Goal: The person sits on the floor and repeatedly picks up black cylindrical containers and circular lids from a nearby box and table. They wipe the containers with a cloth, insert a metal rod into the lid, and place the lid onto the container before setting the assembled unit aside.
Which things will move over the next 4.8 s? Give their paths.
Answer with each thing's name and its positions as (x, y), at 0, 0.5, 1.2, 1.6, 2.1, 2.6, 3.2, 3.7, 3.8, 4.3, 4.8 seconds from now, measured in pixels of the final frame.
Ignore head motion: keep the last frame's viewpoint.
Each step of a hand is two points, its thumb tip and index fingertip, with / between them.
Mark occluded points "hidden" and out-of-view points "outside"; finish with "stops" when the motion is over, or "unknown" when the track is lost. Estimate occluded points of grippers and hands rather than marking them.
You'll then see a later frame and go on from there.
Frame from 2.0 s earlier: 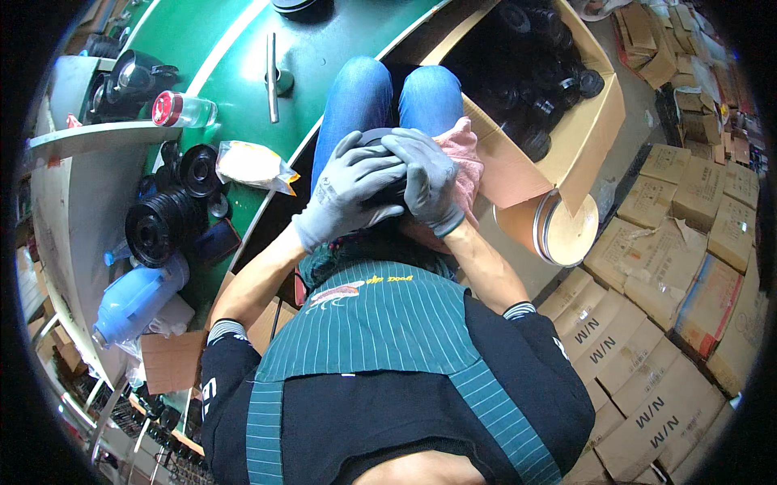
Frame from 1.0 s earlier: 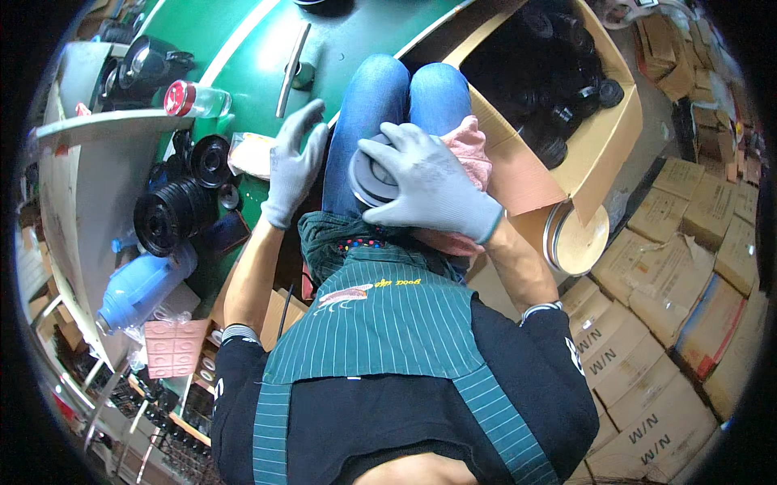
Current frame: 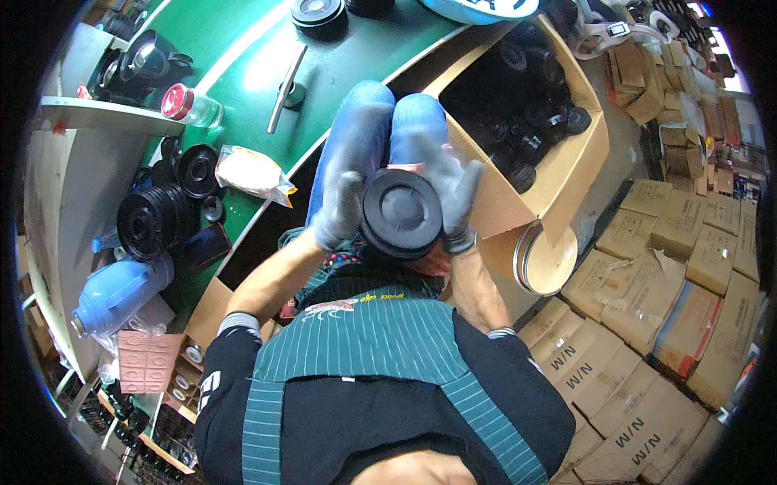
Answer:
black thermos jug shell: (395, 242) (380, 223) (382, 230) (366, 222) (355, 216) (367, 220) (393, 163) (401, 210) (392, 209) (237, 21) (257, 47)
round black base lid: (402, 212) (396, 200) (369, 190) (353, 172) (315, 59) (343, 76) stops
silver glass thermos liner: hidden hidden hidden hidden hidden hidden hidden hidden hidden (456, 154) (440, 146)
left hand: (330, 154)/(312, 110) (379, 248)/(404, 185) (275, 187)/(280, 132) (312, 152)/(352, 147) (281, 34)/(330, 31) (319, 49)/(340, 48) (358, 217)/(329, 165) (390, 277)/(403, 244) (389, 283)/(407, 243) (230, 33)/(196, 24) (332, 113)/(319, 48)
right hand: (492, 166)/(451, 135) (446, 162)/(400, 137) (464, 147)/(432, 120) (373, 185)/(361, 136) (335, 224)/(323, 167) (350, 228)/(339, 199) (455, 190)/(470, 165) (433, 205)/(452, 175) (419, 196)/(433, 175) (501, 163)/(464, 133) (497, 156)/(466, 129)

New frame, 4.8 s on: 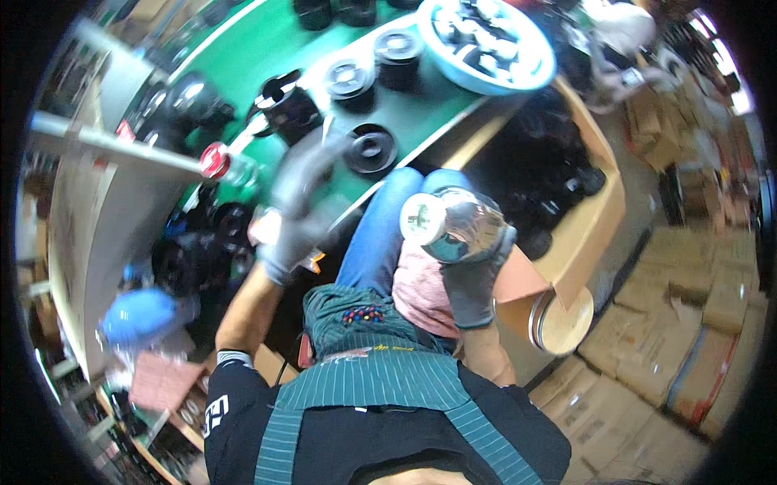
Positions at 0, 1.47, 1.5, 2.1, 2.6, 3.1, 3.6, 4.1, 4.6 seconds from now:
black thermos jug shell: (288, 109) (288, 109) (288, 109) (288, 109) (290, 118) (254, 267) (192, 414) (192, 405) (185, 397)
silver glass thermos liner: (455, 226) (253, 450) (250, 447) hidden hidden hidden hidden hidden hidden
left hand: (358, 201)/(348, 142) (252, 461)/(258, 464) (247, 459)/(253, 463) (231, 424)/(227, 429) (302, 321)/(298, 307) (277, 326)/(218, 319) (202, 443)/(207, 438) (198, 418)/(207, 439) (185, 249)/(158, 234)
right hand: (507, 236)/(480, 209) (354, 251)/(329, 272) (354, 253)/(329, 273) (360, 267)/(344, 265) (288, 114)/(285, 82) (299, 274)/(265, 280) (285, 479)/(243, 481) outside (343, 438)/(285, 429)

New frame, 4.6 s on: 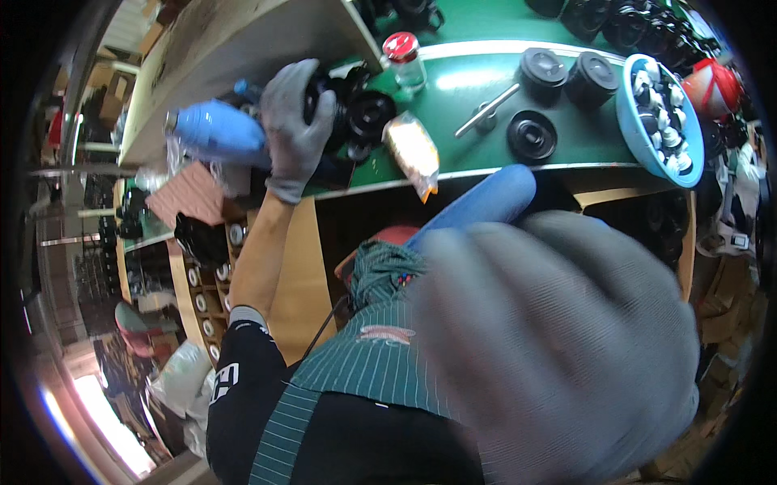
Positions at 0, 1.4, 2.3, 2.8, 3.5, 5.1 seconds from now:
round black base lid: (532, 136) (532, 136) (532, 140) (529, 175) (525, 230) (557, 262)
black thermos jug shell: (416, 10) (514, 229) (442, 208) (460, 210) (467, 218) (483, 218)
left hand: (328, 95)/(313, 64) (447, 167)/(457, 144) (424, 217)/(433, 191) (431, 206)/(443, 194) (452, 229)/(476, 216) (423, 135)/(467, 163)
right hand: (440, 365)/(400, 317) (533, 284)/(556, 273) (534, 138)/(565, 123) (506, 204)/(540, 181) (495, 277)/(527, 249) (549, 292)/(581, 242)

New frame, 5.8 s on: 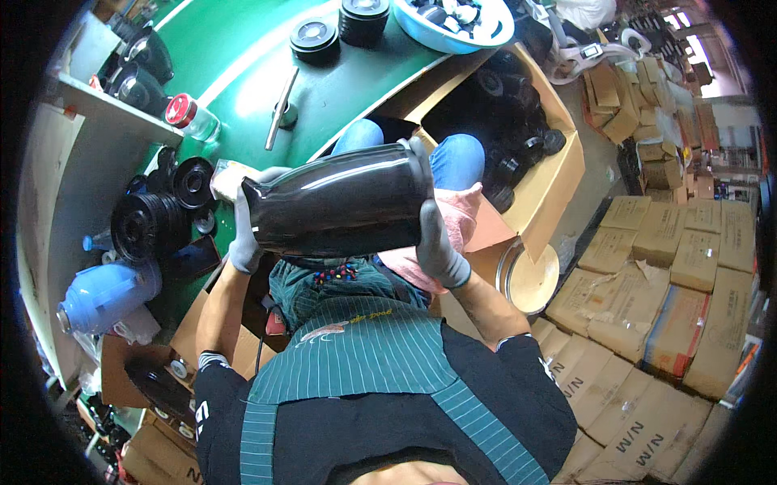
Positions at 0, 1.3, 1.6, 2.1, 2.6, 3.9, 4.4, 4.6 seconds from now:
metal T-handle wrench: (283, 110) (379, 181) (391, 184) (379, 199) (377, 216) (357, 199) (378, 195) (385, 198)
round black base lid: (421, 192) (409, 178) (409, 178) (366, 208) (370, 209) (360, 226) (372, 219) (373, 224)
black thermos jug shell: (340, 204) (360, 257) stops
left hand: (246, 179)/(286, 175) (371, 197)/(379, 160) (411, 214)/(397, 139) (418, 157)/(440, 143) (335, 99)/(337, 96) (353, 158)/(344, 179) (376, 180)/(350, 181) (377, 188)/(351, 187)
right hand: (433, 205)/(416, 142) (435, 133)/(408, 127) (412, 130)/(384, 133) (351, 296)/(379, 284) (421, 110)/(359, 106) (378, 189)/(386, 179) (394, 195)/(404, 180) (439, 162)/(418, 163)

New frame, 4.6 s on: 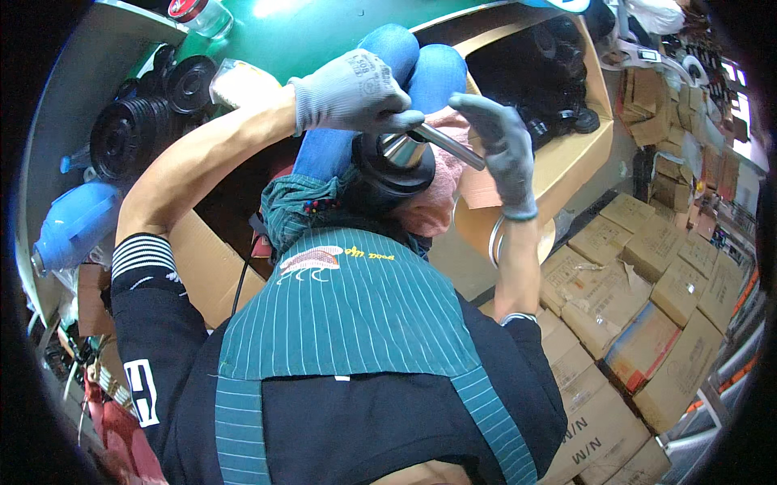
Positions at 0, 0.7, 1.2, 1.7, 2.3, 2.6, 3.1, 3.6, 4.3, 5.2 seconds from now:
metal T-handle wrench: (415, 132) (400, 122) (406, 130) (331, 20) (295, 18) stops
round black base lid: (395, 159) (388, 142) (381, 141) (398, 144) (444, 123) (475, 82) (463, 60) hidden hidden hidden
black thermos jug shell: (376, 194) (376, 194) (376, 194) (376, 194) (414, 157) (415, 77) (425, 17) outside outside outside
black thermos jug shell: outside outside outside outside outside outside outside outside outside (398, 44)
left hand: (410, 119)/(378, 111) (415, 75)/(389, 98) (428, 94)/(410, 91) (315, 31)/(314, 56) (284, 51)/(269, 29) (351, 143)/(365, 106) (405, 29)/outside unknown
right hand: (490, 112)/(464, 105) (413, 217)/(459, 210) (398, 247)/(438, 230) (421, 176)/(450, 107) (417, 176)/(434, 124) (493, 88)/(480, 73) (464, 55)/(452, 43) (470, 36)/(430, 33) (453, 32)/(427, 26) (437, 99)/(469, 73)

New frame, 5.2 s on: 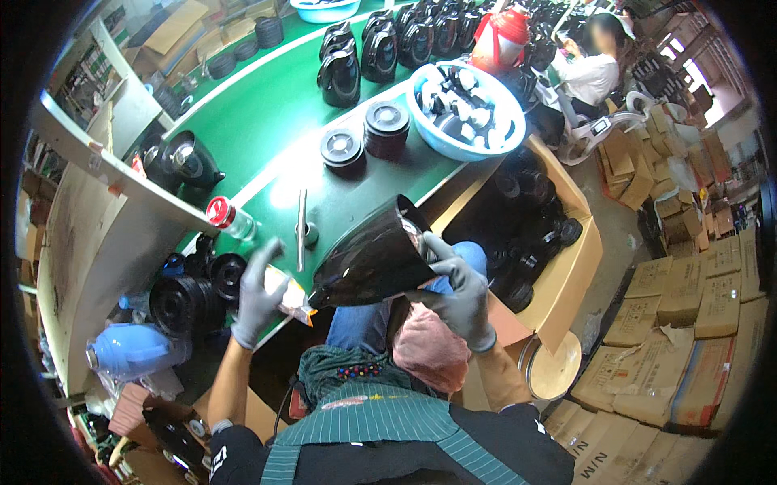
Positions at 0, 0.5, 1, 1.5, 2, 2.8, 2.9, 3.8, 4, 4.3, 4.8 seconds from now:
black thermos jug shell: (374, 258) (336, 266) (285, 279) (310, 275) (345, 303) (374, 319) (376, 320) (394, 350) (412, 363) (387, 334) (373, 314)
round black base lid: (341, 147) (341, 147) (342, 148) (338, 210) (394, 303) (433, 324) (435, 325) (457, 352) (473, 367) (452, 343) (435, 311)
left hand: (283, 279)/(277, 243) (310, 261)/(307, 241) (298, 292)/(302, 278) (301, 289)/(304, 272) (332, 312)/(341, 291) (385, 323)/(400, 294) (385, 327)/(402, 298) (349, 320)/(356, 298) (356, 328)/(363, 309) (340, 298)/(341, 283) (320, 305)/(330, 281)
right hand: (408, 294)/(423, 270) (374, 300)/(385, 273) (335, 179)/(326, 136) (334, 243)/(325, 174) (389, 361)/(372, 289) (415, 375)/(432, 308) (413, 376)/(431, 316) (447, 366)/(468, 329) (453, 391)/(432, 378) (446, 357)/(486, 309) (453, 295)/(417, 285)

